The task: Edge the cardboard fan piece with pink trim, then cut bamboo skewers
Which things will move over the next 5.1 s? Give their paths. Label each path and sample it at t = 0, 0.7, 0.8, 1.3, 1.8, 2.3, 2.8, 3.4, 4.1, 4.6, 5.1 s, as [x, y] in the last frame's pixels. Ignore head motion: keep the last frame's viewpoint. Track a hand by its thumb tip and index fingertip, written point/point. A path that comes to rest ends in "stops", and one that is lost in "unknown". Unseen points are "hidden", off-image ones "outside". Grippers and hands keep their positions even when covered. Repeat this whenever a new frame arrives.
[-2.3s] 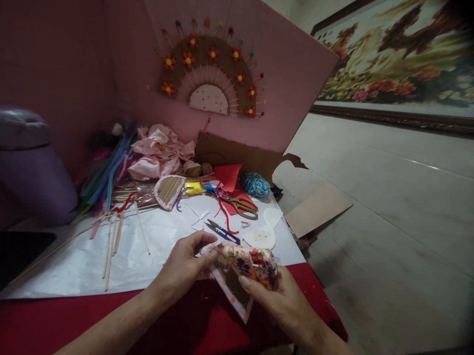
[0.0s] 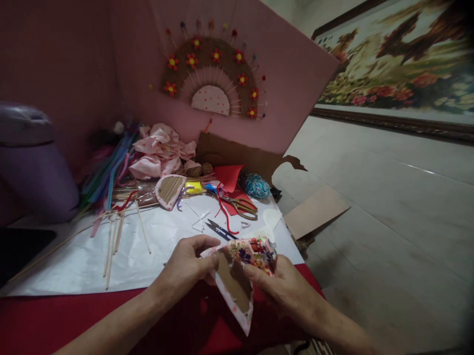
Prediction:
cardboard fan piece with pink trim: [234, 286] [236, 286] [236, 287] [236, 288] [233, 287] [231, 286] [232, 296] [231, 304] [229, 295] [230, 293] [228, 283]
floral hot glue gun: [254, 252] [256, 253] [258, 252] [262, 250] [280, 224] [267, 245] [274, 251] stops
left hand: [226, 258]/[226, 249] [226, 257]/[225, 249] [225, 258]/[225, 249] [224, 258]/[224, 250] [223, 256]/[220, 245] [222, 255]/[219, 244] [224, 257]/[223, 244] [223, 262]/[223, 243] [221, 254]/[219, 236] [221, 251]/[218, 235] [217, 243]/[214, 230]
right hand: [245, 263]/[239, 270] [245, 263]/[237, 264] [246, 264]/[237, 262] [250, 261]/[239, 259] [278, 231]/[278, 224] [275, 255]/[271, 236] [243, 263]/[230, 247] [237, 287]/[218, 261] [261, 266]/[236, 242] [267, 277]/[237, 253] [275, 260]/[277, 248]

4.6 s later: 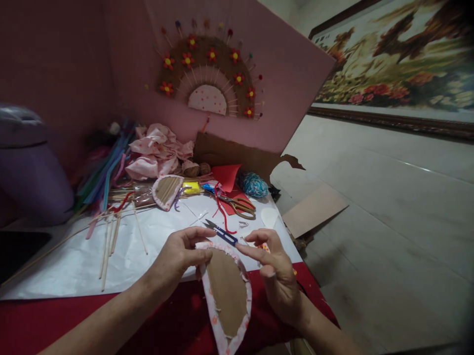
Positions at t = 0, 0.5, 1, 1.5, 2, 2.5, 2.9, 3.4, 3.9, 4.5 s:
cardboard fan piece with pink trim: [227, 293] [225, 283] [225, 283] [216, 259] [205, 240] [199, 232] [203, 228] [211, 223] [203, 244] [198, 250]
floral hot glue gun: [270, 251] [268, 251] [271, 232] [274, 240] stops
left hand: [217, 251]/[215, 235] [213, 243]/[211, 230] [215, 244]/[211, 231] [202, 230]/[200, 218] [190, 220]/[186, 210] [184, 216]/[179, 207] [168, 214]/[177, 204] [169, 199]/[169, 203] [203, 226]/[206, 225] [200, 224]/[203, 230]
right hand: [263, 276]/[234, 253] [273, 259]/[275, 247] [276, 239]/[276, 233] [241, 214]/[230, 225] [219, 217]/[218, 234] [214, 225]/[214, 236] [217, 232]/[214, 229] [222, 222]/[220, 221] [210, 239]/[214, 245] [207, 245]/[216, 249]

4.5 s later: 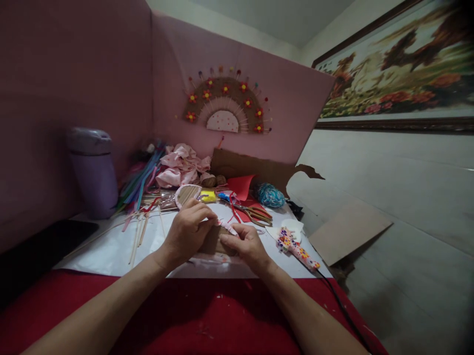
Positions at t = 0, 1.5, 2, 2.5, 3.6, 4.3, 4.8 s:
cardboard fan piece with pink trim: [213, 242] [224, 217] [218, 218] stops
floral hot glue gun: [294, 248] [294, 248] [294, 248] [294, 248] hidden [302, 229] [308, 228]
white paper scrap: [276, 233] [276, 233] [276, 233] [276, 233] [276, 233] [287, 229] [294, 230]
left hand: [215, 217]/[218, 223] [224, 224]/[225, 239] [217, 222]/[218, 239] [218, 226]/[219, 245] stops
right hand: [222, 236]/[231, 244] [244, 216]/[241, 213] [238, 218]/[236, 216] [238, 218]/[237, 224] unknown

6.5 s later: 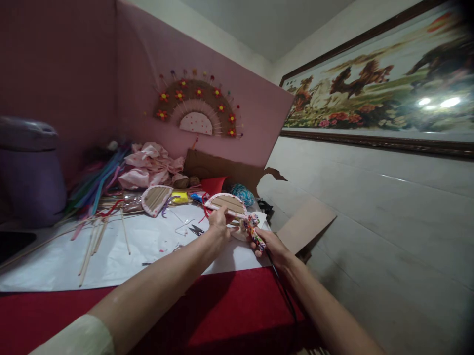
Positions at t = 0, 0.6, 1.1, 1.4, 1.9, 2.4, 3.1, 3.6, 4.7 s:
cardboard fan piece with pink trim: [227, 205] [231, 211] [234, 210] [202, 222] [189, 226] stops
floral hot glue gun: [252, 233] [342, 224] [281, 227] [254, 247] [233, 250] stops
left hand: [228, 208]/[229, 209] [231, 210]/[232, 211] [233, 208]/[233, 211] [203, 218]/[205, 224] [190, 224]/[190, 233] stops
right hand: [252, 227]/[249, 233] [328, 221]/[327, 219] [269, 235]/[263, 237] [243, 254]/[237, 264] [220, 257]/[222, 287] [221, 256]/[221, 278] [222, 256]/[221, 277] [218, 256]/[219, 275] [220, 256]/[222, 279]

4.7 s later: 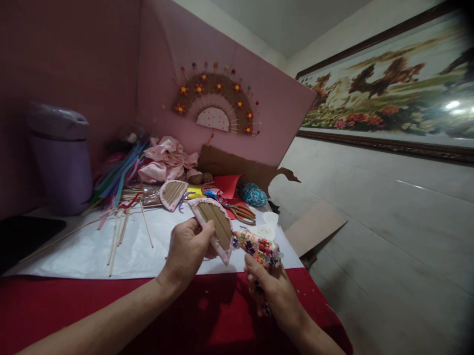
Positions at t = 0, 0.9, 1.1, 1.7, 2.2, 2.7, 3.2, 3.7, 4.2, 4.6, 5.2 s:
floral hot glue gun: [260, 250] [263, 251] [261, 253] [259, 253] [269, 252] [282, 231] [268, 240] [277, 245] stops
right hand: [246, 255]/[246, 278] [250, 256]/[248, 276] [248, 257]/[246, 277] [245, 259]/[249, 281] [254, 260]/[251, 276] [278, 237]/[279, 235] [264, 232]/[259, 230] [245, 224]/[243, 243] [241, 228]/[244, 249] [237, 230]/[241, 253] [253, 224]/[244, 242]

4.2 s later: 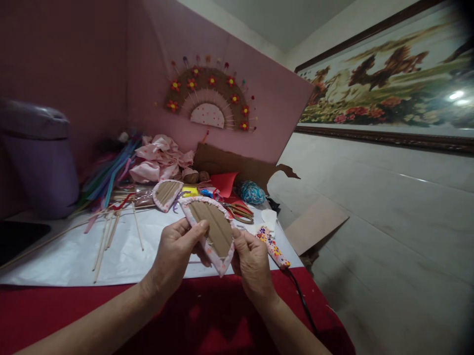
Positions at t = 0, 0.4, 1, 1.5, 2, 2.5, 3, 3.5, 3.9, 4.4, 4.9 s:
cardboard fan piece with pink trim: [212, 231] [211, 230] [214, 230] [213, 230] [214, 231] [219, 238] stops
left hand: [210, 223]/[210, 233] [212, 225]/[211, 237] [212, 226]/[213, 237] [212, 224]/[209, 237] [213, 225]/[210, 237] [217, 229]/[214, 242] [215, 228]/[212, 239] [213, 225]/[210, 239] [218, 231]/[211, 244] stops
right hand: [233, 228]/[237, 251] [230, 231]/[234, 255] [246, 224]/[237, 243] [253, 217]/[253, 219] [246, 212]/[246, 215] [232, 218]/[235, 231] [240, 210]/[235, 236] [239, 219]/[236, 228] [236, 228]/[232, 237] stops

